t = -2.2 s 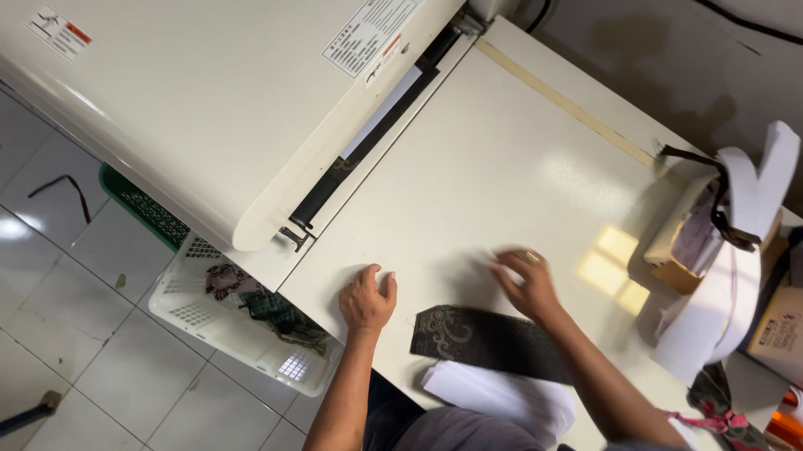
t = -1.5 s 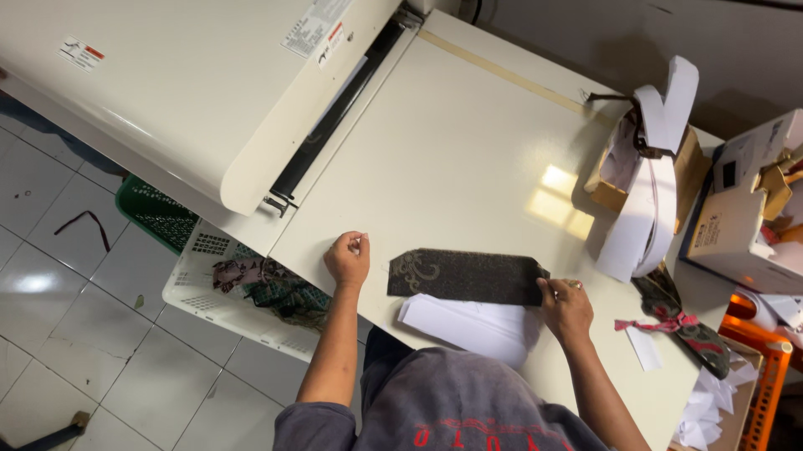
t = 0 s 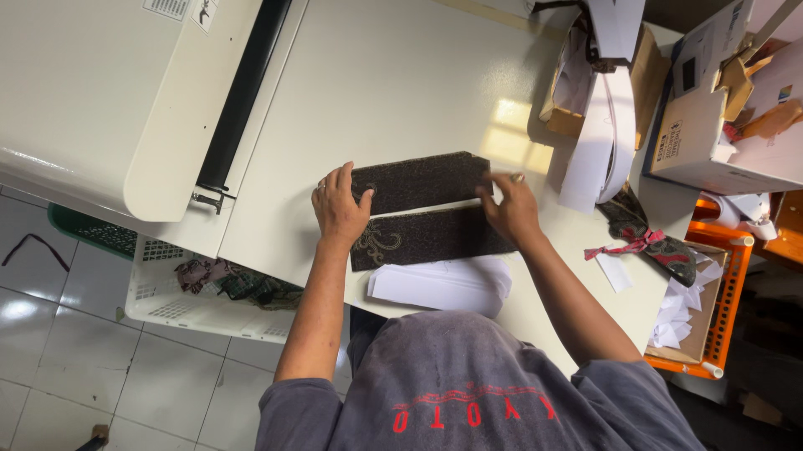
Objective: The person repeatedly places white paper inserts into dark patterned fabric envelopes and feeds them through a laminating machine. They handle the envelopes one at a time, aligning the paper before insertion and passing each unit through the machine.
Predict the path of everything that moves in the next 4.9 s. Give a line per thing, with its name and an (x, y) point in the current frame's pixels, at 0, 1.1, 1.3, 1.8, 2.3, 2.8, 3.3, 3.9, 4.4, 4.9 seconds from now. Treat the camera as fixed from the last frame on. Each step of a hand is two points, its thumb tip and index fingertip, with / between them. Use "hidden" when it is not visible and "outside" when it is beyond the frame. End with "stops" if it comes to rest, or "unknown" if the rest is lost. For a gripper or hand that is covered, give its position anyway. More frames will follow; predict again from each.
dark patterned fabric piece: (419, 182) (415, 184) (415, 184) (415, 184) (415, 184) (415, 184) (416, 186) (372, 128) (260, 73) (246, 66)
white paper insert: (439, 284) (436, 282) (436, 273) (421, 186) (419, 184) (420, 183) (419, 183) (374, 123) (265, 70) (254, 63)
left hand: (369, 192)/(349, 164) (422, 294)/(416, 263) (417, 278)/(406, 271) (366, 190)/(361, 195) (367, 193)/(359, 198) (369, 192)/(359, 198) (341, 202)/(334, 209) (331, 207)/(322, 210) (339, 215)/(330, 220) (332, 208)/(321, 210)
right hand: (479, 193)/(486, 179) (469, 277)/(464, 273) (472, 277)/(473, 267) (479, 182)/(484, 180) (476, 178)/(484, 179) (478, 178)/(487, 178) (401, 225)/(415, 195) (375, 163)/(380, 131) (267, 107)/(265, 76) (436, 178)/(441, 173)

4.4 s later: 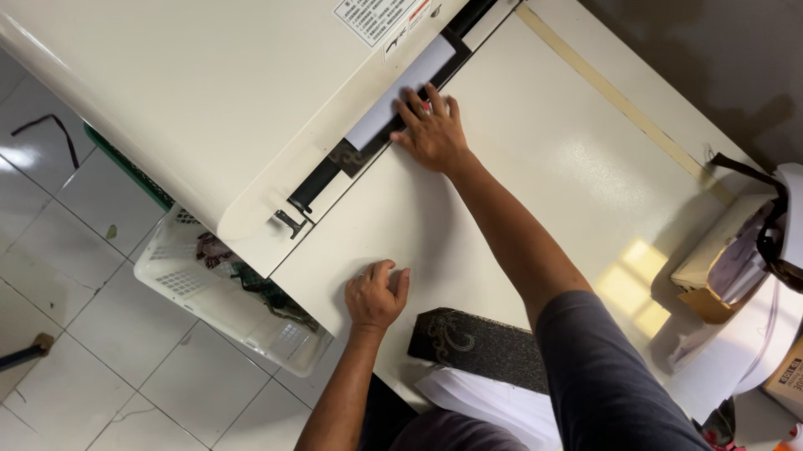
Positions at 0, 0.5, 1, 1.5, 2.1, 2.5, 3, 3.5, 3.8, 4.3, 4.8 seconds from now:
dark patterned fabric piece: (493, 352) (493, 352) (497, 322) (520, 353) (511, 284) (507, 273) stops
white paper insert: (489, 403) (489, 403) (489, 403) (489, 403) (489, 403) (489, 403) (489, 403) (481, 394) (481, 396) (479, 386) (507, 274)
left hand: (405, 269)/(392, 266) (403, 259)/(389, 255) (397, 247)/(389, 248) (476, 318)/(466, 299) (439, 262)/(431, 251) (450, 283)/(441, 257) (468, 389)/(462, 332) (447, 377)/(449, 356) (448, 380)/(447, 353) (440, 376)/(432, 367) (449, 247)/(441, 239)
right hand: (385, 132)/(393, 96) (527, 280)/(532, 275) (577, 344)/(589, 344) (571, 370)/(575, 359) (587, 293)/(591, 284) (493, 403)/(507, 372) (495, 403)/(498, 398) (487, 400)/(496, 384) (484, 406)/(493, 384) (506, 397)/(512, 388) (564, 279)/(568, 278)

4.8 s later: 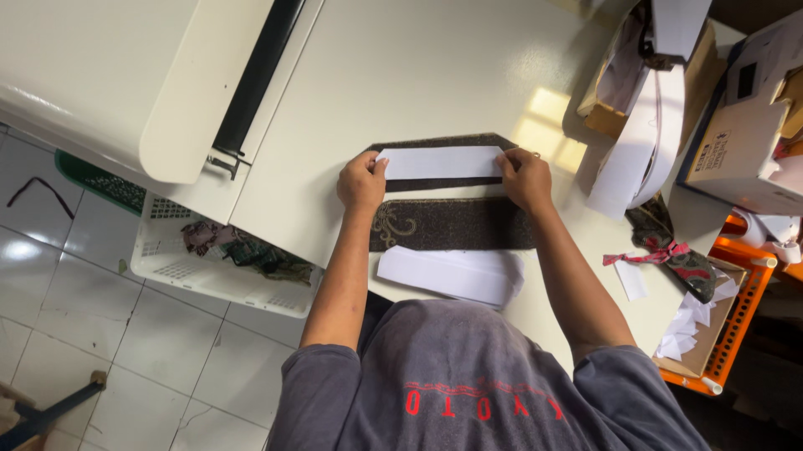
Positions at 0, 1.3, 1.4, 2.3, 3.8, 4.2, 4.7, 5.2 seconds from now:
dark patterned fabric piece: (438, 163) (438, 163) (437, 164) (411, 113) (379, 77) (295, 31) (277, 20) (277, 20)
white paper insert: (439, 163) (438, 159) (440, 160) (410, 107) (376, 65) (288, 18) (271, 7) (271, 7)
left hand: (386, 159)/(378, 155) (379, 164)/(369, 164) (365, 172)/(356, 173) (380, 182)/(358, 158) (377, 186)/(343, 161) (378, 191)/(341, 167) (374, 185)/(336, 158) (362, 171)/(331, 151)
right hand: (499, 157)/(505, 156) (467, 176)/(475, 161) (428, 205)/(444, 176) (398, 159)/(414, 124) (381, 126)/(393, 88) (301, 83)/(305, 43) (438, 150)/(437, 142) (525, 219)/(540, 217)

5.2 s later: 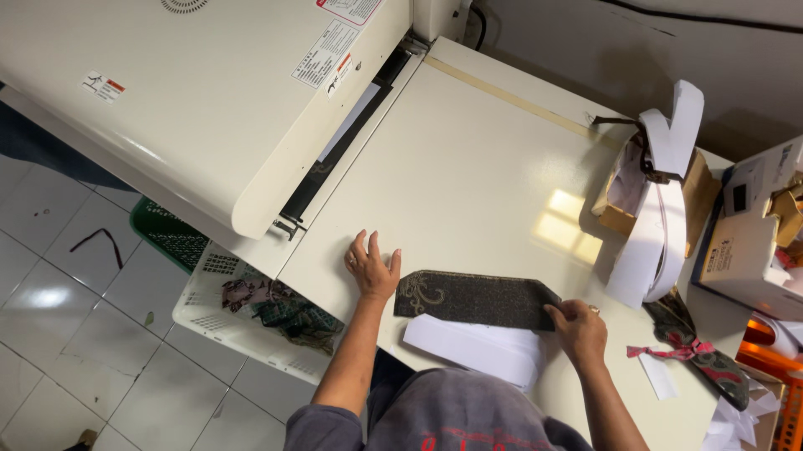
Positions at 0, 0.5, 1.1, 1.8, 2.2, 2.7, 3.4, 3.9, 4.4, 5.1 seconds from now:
dark patterned fabric piece: (478, 299) (479, 297) (497, 299) (466, 239) stops
white paper insert: (473, 347) (473, 347) (473, 347) (473, 347) (472, 347) (469, 337) (467, 239) (470, 241) stops
left hand: (398, 250)/(375, 231) (419, 284)/(397, 260) (448, 296)/(453, 286) (428, 272)/(411, 247) (452, 313)/(437, 284) (443, 333)/(432, 319) (418, 236)/(408, 235) stops
right hand: (548, 310)/(563, 310) (551, 308)/(558, 296) (558, 302)/(556, 293) (485, 349)/(492, 326) (486, 355)/(489, 349) (497, 339)/(498, 337) (513, 242)/(524, 238) (520, 244)/(526, 242) (521, 243)/(528, 241) (510, 252)/(515, 246)

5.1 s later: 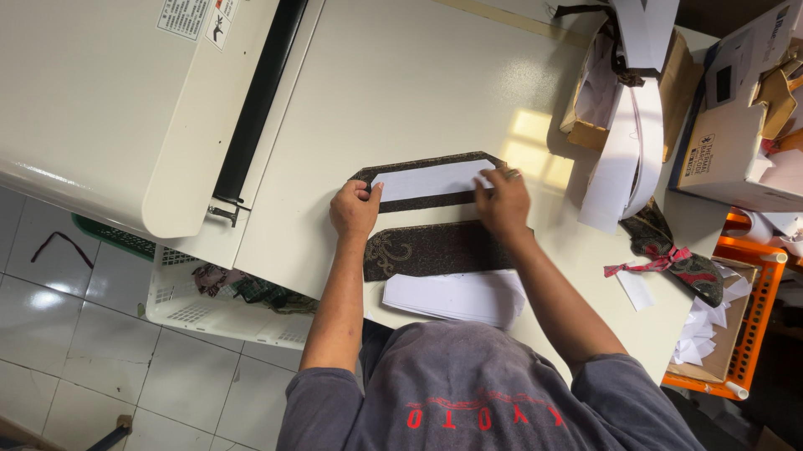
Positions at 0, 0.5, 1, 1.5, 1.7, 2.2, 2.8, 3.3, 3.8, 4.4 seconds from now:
dark patterned fabric piece: (429, 183) (409, 162) (295, 92) (261, 82) (261, 82) (261, 82) hidden hidden hidden hidden
white paper insert: (433, 180) (413, 156) (288, 82) (255, 74) (255, 74) (255, 74) hidden hidden hidden hidden
dark patterned fabric piece: (445, 251) (445, 251) (445, 251) (445, 251) (445, 251) (445, 239) (456, 245) (450, 207) (430, 180) (430, 180)
left hand: (380, 187)/(365, 189) (333, 219)/(321, 223) (343, 220)/(331, 222) (342, 218)/(330, 219) (340, 211)/(327, 212) (333, 206)/(325, 206) (427, 231)/(416, 213) (387, 202)/(388, 194) (367, 210)/(351, 194) (418, 290)/(414, 276)
right hand: (477, 182)/(482, 174) (404, 203)/(416, 171) (312, 125)/(310, 92) (389, 152)/(392, 138) (497, 193)/(502, 191) (517, 219)/(528, 224) (519, 234)/(517, 228) (524, 192)/(523, 185) (464, 311)/(468, 281) (478, 284)/(483, 278)

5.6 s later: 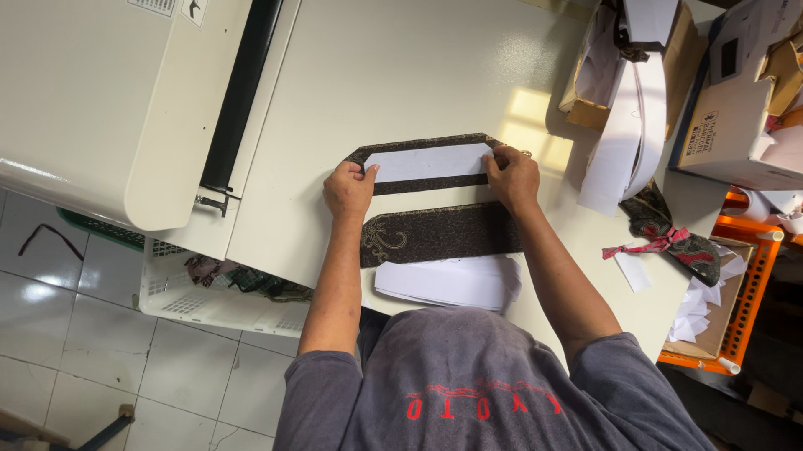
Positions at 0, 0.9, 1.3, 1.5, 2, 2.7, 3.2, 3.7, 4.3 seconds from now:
dark patterned fabric piece: (424, 164) (424, 164) (425, 165) (404, 142) (282, 78) (240, 61) (240, 61) hidden hidden
white paper insert: (428, 163) (429, 160) (429, 161) (405, 135) (273, 70) (229, 55) (229, 55) hidden hidden
left hand: (377, 167)/(360, 171) (375, 166)/(361, 171) (333, 191)/(324, 199) (318, 205)/(312, 217) (326, 208)/(320, 222) (323, 192)/(316, 204) (299, 175)/(293, 184) (325, 226)/(287, 214) (341, 242)/(312, 230)
right hand: (486, 158)/(495, 152) (488, 154)/(498, 151) (419, 208)/(434, 175) (401, 185)/(413, 149) (301, 110)/(296, 75) (527, 180)/(531, 174) unknown

